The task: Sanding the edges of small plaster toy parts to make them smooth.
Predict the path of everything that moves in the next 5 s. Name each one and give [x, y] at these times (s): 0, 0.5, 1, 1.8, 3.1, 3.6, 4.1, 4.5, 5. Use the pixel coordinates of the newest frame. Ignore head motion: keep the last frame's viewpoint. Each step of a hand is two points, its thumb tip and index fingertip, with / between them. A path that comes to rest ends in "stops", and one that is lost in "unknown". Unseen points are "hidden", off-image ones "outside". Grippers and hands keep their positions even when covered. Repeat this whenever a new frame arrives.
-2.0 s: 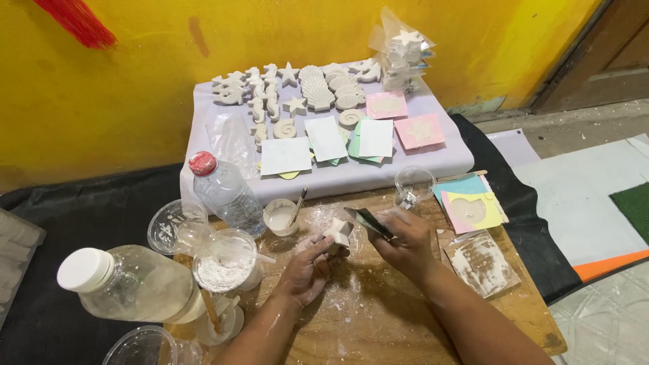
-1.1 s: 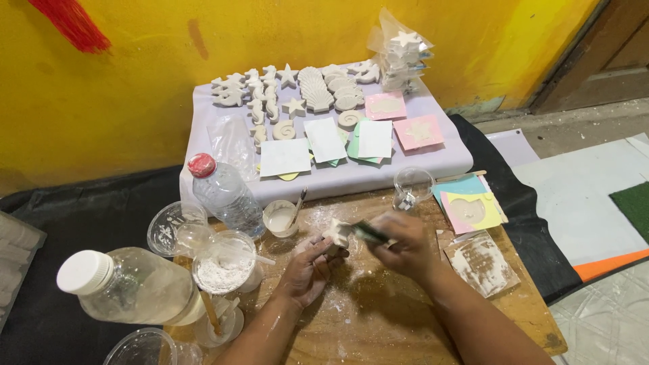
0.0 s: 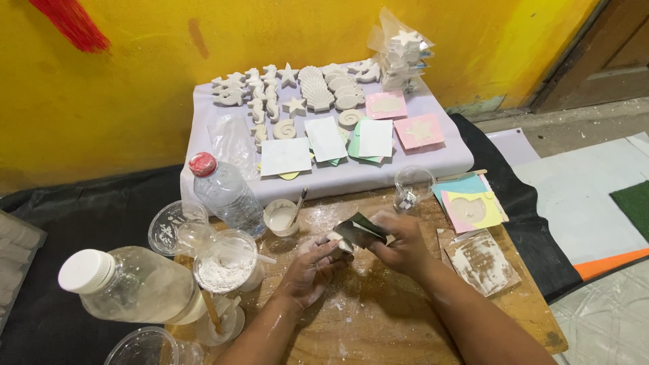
folded dark sandpaper: [360, 231] [372, 213] [359, 230] [369, 218] [367, 225] [369, 219] [375, 212] stops
left hand: [334, 246]/[339, 237] [332, 244]/[338, 239] [335, 247]/[340, 238] [332, 243]/[332, 233] [331, 244]/[336, 236] [333, 246]/[337, 228] [341, 250]/[340, 224] stops
right hand: [360, 237]/[364, 237] [371, 222]/[377, 224] [362, 237]/[364, 232] [370, 221]/[372, 216] [371, 231]/[375, 233] [370, 226]/[372, 228] [377, 216]/[380, 215] [374, 220]/[379, 220] [372, 222]/[378, 222]

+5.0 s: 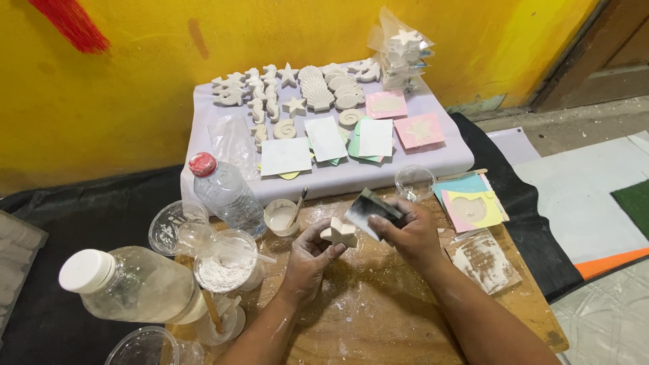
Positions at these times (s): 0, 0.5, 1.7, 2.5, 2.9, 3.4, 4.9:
right hand: [372, 221]/[378, 222] [368, 230]/[374, 226] [372, 219]/[378, 218] [373, 221]/[378, 218] [368, 227]/[377, 221] [373, 218]/[377, 216] [366, 237]/[378, 231]

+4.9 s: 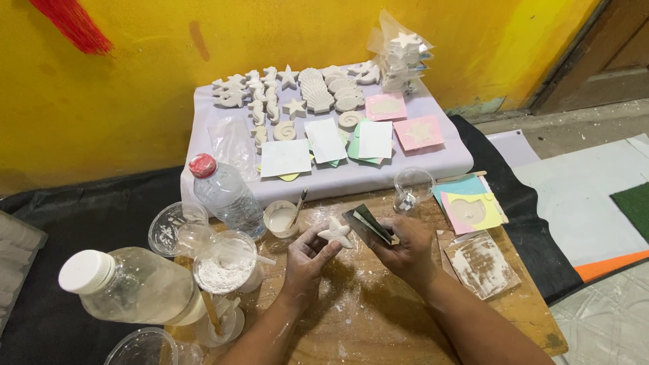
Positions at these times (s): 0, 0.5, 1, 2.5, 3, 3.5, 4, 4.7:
folded dark sandpaper: [368, 225] [372, 220] [371, 212] [373, 209] [370, 217] [367, 222] [371, 219] [381, 209]
right hand: [366, 238]/[378, 232] [369, 231]/[381, 229] [371, 220]/[376, 223] [373, 218]/[377, 219] [369, 225]/[372, 216] [367, 231]/[371, 219] [370, 225]/[374, 221] [386, 213]/[380, 196]

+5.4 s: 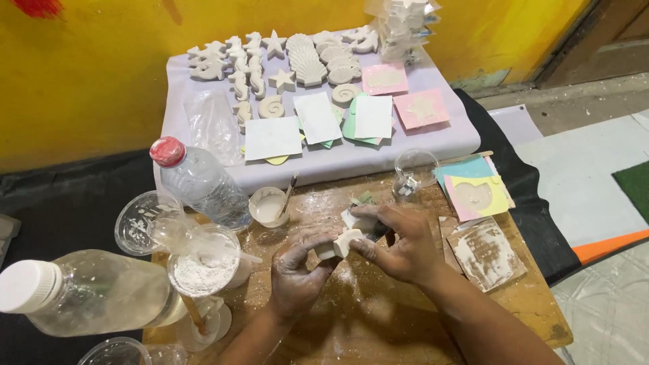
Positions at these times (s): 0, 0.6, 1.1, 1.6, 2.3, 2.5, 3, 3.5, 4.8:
left hand: [337, 257]/[333, 241] [336, 258]/[338, 240] [341, 259]/[337, 228] [340, 258]/[338, 224] [341, 254]/[337, 225] [344, 255]/[339, 225] [342, 253]/[337, 223] [334, 254]/[338, 227] [335, 252]/[345, 231]
right hand: [352, 245]/[354, 214] [357, 227]/[359, 208] [352, 242]/[352, 207] [356, 242]/[351, 210] [357, 234]/[355, 211] [359, 228]/[356, 210] [358, 229]/[357, 210] [366, 222]/[354, 215] [352, 228]/[357, 205]

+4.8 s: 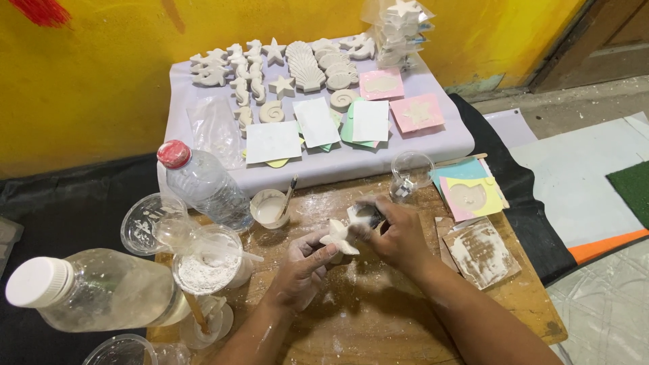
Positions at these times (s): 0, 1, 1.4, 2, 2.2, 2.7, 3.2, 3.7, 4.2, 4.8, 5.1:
white plaster starfish: [339, 237] [337, 236] [331, 231] [339, 238] [345, 242] [334, 238] [322, 224] [337, 233] [339, 232] [323, 219] [323, 219]
left hand: [335, 250]/[345, 230] [333, 249]/[346, 237] [335, 249]/[329, 224] [334, 253]/[331, 232] [345, 259]/[337, 237] [341, 254]/[330, 234] [315, 236]/[310, 212] [322, 238]/[331, 226] [319, 236]/[333, 227] [314, 233]/[310, 208] [314, 232]/[310, 210]
right hand: [352, 227]/[357, 205] [363, 216]/[361, 206] [351, 232]/[348, 223] [356, 229]/[351, 218] [358, 216]/[355, 218] [350, 224]/[350, 217] [363, 216]/[359, 207] [348, 240]/[357, 201] [352, 236]/[363, 196] [369, 211]/[363, 199] [363, 225]/[355, 194]

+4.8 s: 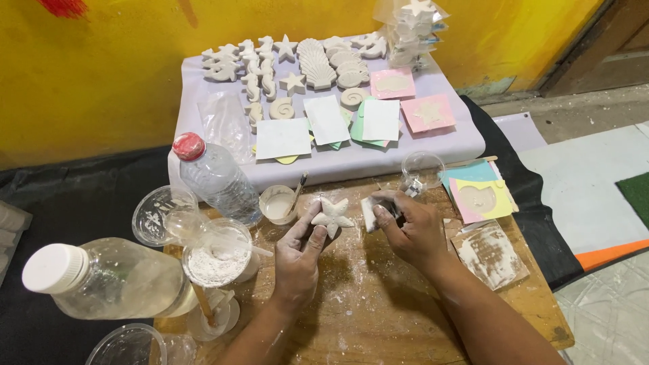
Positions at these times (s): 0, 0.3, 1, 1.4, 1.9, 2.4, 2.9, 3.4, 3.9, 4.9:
white plaster starfish: [333, 216] [333, 216] [328, 224] [329, 225] [326, 228] [323, 231] [328, 230] [332, 225] stops
left hand: [325, 229]/[319, 205] [324, 229]/[320, 207] [314, 223]/[319, 210] [309, 221]/[323, 210] [302, 224]/[323, 238] [303, 219]/[317, 230] [313, 221]/[327, 232] [311, 223]/[320, 213] [309, 223]/[324, 215] [331, 232]/[328, 215]
right hand: [379, 209]/[373, 197] [372, 223]/[365, 192] [381, 217]/[379, 212] [380, 216]/[377, 211] [378, 218]/[377, 217] [378, 218]/[378, 218] [373, 217]/[373, 215] [377, 219]/[374, 214] [373, 219]/[373, 211] [372, 219]/[374, 208]

